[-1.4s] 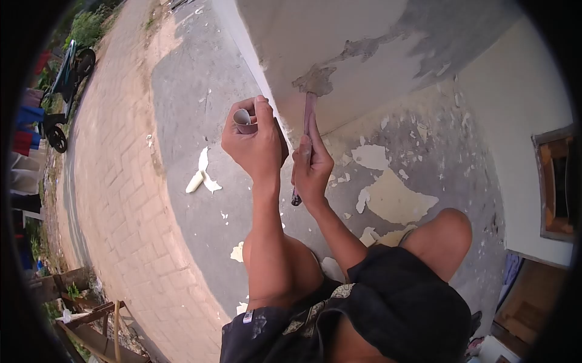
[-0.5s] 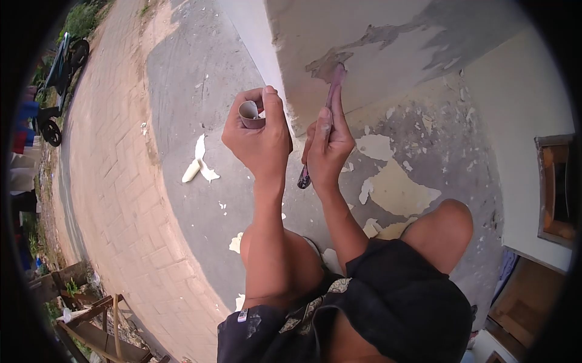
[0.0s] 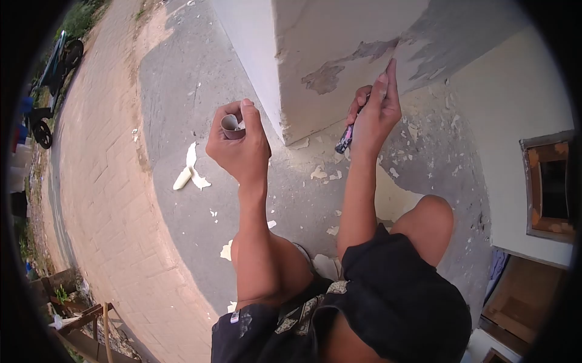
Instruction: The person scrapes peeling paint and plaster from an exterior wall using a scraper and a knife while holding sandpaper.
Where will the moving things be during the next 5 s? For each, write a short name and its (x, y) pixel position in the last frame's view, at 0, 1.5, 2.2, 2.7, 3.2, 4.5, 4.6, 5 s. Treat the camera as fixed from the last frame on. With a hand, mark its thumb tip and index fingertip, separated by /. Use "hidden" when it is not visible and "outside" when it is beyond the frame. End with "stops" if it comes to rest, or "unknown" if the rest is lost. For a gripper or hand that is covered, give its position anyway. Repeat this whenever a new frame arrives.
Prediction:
pink-bladed scraper with black handle: (371, 98) (351, 81) (354, 86) (351, 87) (356, 104) (356, 96) (362, 90) (346, 99)
curled reddish-brown sandpaper: (235, 131) (255, 114) (256, 112) (257, 109) (252, 108) (281, 119) (282, 122) (277, 124)
left hand: (246, 101)/(249, 108) (265, 92)/(269, 90) (269, 88)/(272, 87) (271, 90)/(273, 89) (266, 89)/(268, 87) (271, 87)/(271, 84) (269, 87)/(270, 85) (267, 91)/(268, 84)
right hand: (383, 76)/(387, 60) (363, 85)/(357, 74) (377, 86)/(369, 84) (363, 84)/(356, 80) (373, 103)/(365, 100) (360, 97)/(354, 94) (363, 91)/(358, 85) (345, 98)/(340, 93)

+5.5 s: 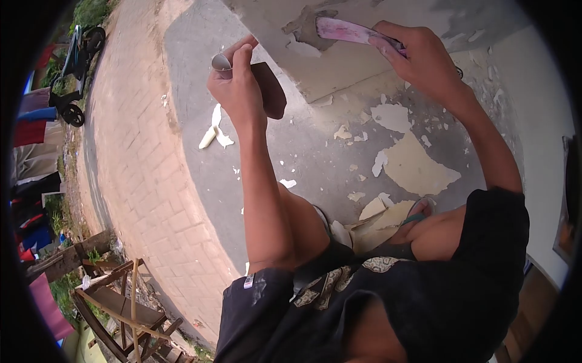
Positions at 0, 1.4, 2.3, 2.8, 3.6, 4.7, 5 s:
pink-bladed scraper with black handle: (375, 39) (336, 56) (321, 45) (310, 68) (320, 54) (312, 48) (319, 54)
curled reddish-brown sandpaper: (258, 82) (287, 83) (283, 63) (278, 81) (286, 69) (276, 71) (287, 66)
left hand: (243, 48)/(250, 38) (315, 55)/(308, 74) (296, 31)/(309, 55) (291, 55)/(301, 78) (302, 42)/(310, 67) (295, 35)/(305, 68) (302, 36)/(311, 61)
right hand: (376, 46)/(375, 40) (330, 62)/(336, 64) (311, 50)/(321, 50) (305, 69)/(310, 66) (312, 60)/(320, 60) (309, 53)/(309, 45) (313, 60)/(317, 57)

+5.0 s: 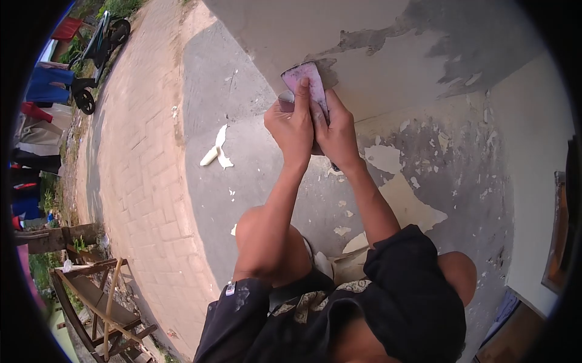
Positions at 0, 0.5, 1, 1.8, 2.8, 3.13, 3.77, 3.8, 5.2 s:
pink-bladed scraper with black handle: (316, 97) (321, 96) (326, 95) (330, 86) (326, 91) (323, 61) (321, 94) (320, 94) (331, 100)
curled reddish-brown sandpaper: (287, 105) (292, 102) (296, 100) (304, 94) (297, 99) (282, 72) (294, 99) (293, 99) (292, 104)
left hand: (303, 80)/(309, 103) (310, 78)/(315, 99) (313, 72)/(320, 96) (312, 66)/(326, 87) (314, 74)/(319, 103) (306, 42)/(316, 77) (310, 76)/(315, 98) (310, 76)/(315, 98) (313, 80)/(318, 104)
right hand: (310, 102)/(315, 99) (315, 102)/(321, 100) (318, 100)/(326, 100) (327, 94)/(332, 89) (320, 96)/(324, 96) (315, 67)/(318, 67) (317, 96)/(319, 96) (316, 96)/(318, 96) (322, 102)/(330, 75)

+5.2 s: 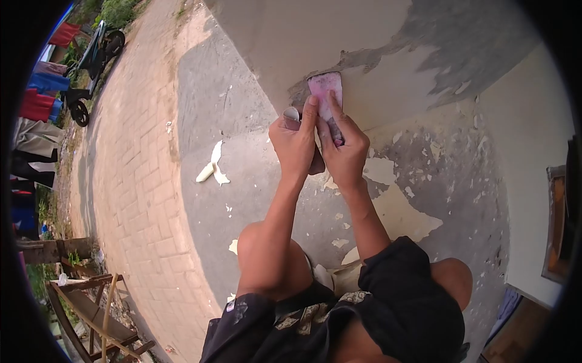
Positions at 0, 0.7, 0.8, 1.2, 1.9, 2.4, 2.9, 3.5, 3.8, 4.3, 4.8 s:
pink-bladed scraper with black handle: (331, 117) (332, 116) (332, 116) (335, 113) (338, 110) (373, 108) (387, 84) (390, 81) (375, 75) (390, 75) (384, 71)
curled reddish-brown sandpaper: (293, 122) (301, 115) (303, 115) (304, 111) (307, 104) (280, 119) (258, 113) (253, 112) (256, 114) (256, 113) (265, 115)
left hand: (313, 98)/(317, 121) (320, 91)/(321, 114) (319, 92)/(320, 114) (321, 89)/(322, 113) (326, 78)/(331, 96) (298, 86)/(300, 102) (277, 81)/(257, 81) (272, 85)/(257, 82) (275, 82)/(260, 82) (274, 82)/(258, 80) (273, 80)/(271, 85)
right hand: (322, 119)/(330, 92) (322, 121)/(331, 94) (322, 120)/(331, 93) (326, 117)/(333, 91) (326, 110)/(335, 84) (360, 111)/(383, 81) (377, 83)/(382, 84) (377, 80)/(382, 76) (365, 77)/(368, 69) (379, 76)/(382, 70) (372, 76)/(381, 84)

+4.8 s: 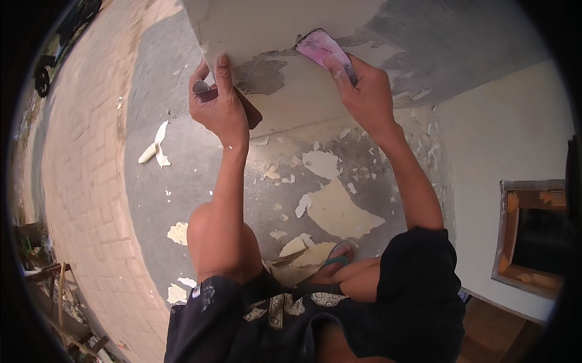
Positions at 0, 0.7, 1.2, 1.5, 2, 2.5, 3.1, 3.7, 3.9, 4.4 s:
pink-bladed scraper with black handle: (341, 63) (295, 85) (302, 80) (341, 58) (310, 92) (314, 84) (305, 92) (312, 82) (300, 93) (298, 90)
left hand: (222, 57)/(220, 63) (224, 55)/(207, 57) (224, 55)/(211, 61) (226, 60)/(214, 64) (225, 58)/(213, 64) (223, 57)/(213, 63) (221, 54)/(209, 59) (221, 57)/(213, 62) stops
right hand: (327, 65)/(335, 76) (299, 76)/(283, 95) (304, 67)/(289, 87) (343, 47)/(325, 63) (299, 85)/(317, 59) (297, 83)/(314, 57) (294, 71)/(310, 46) (293, 68)/(305, 45) (288, 76)/(298, 53) (282, 80)/(294, 58)

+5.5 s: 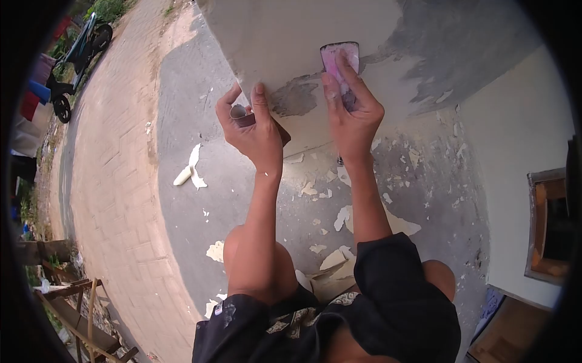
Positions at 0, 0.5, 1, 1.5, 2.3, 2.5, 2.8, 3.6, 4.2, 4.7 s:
pink-bladed scraper with black handle: (346, 90) (344, 100) (352, 101) (359, 97) (365, 98) (366, 97) (367, 98) (370, 99) (380, 94) (381, 88)
right hand: (324, 83)/(334, 57) (325, 90)/(337, 66) (337, 90)/(348, 67) (342, 89)/(353, 67) (351, 92)/(357, 70) (352, 85)/(358, 64) (353, 93)/(360, 71) (354, 92)/(362, 71) (360, 78)/(368, 57) (361, 76)/(369, 55)

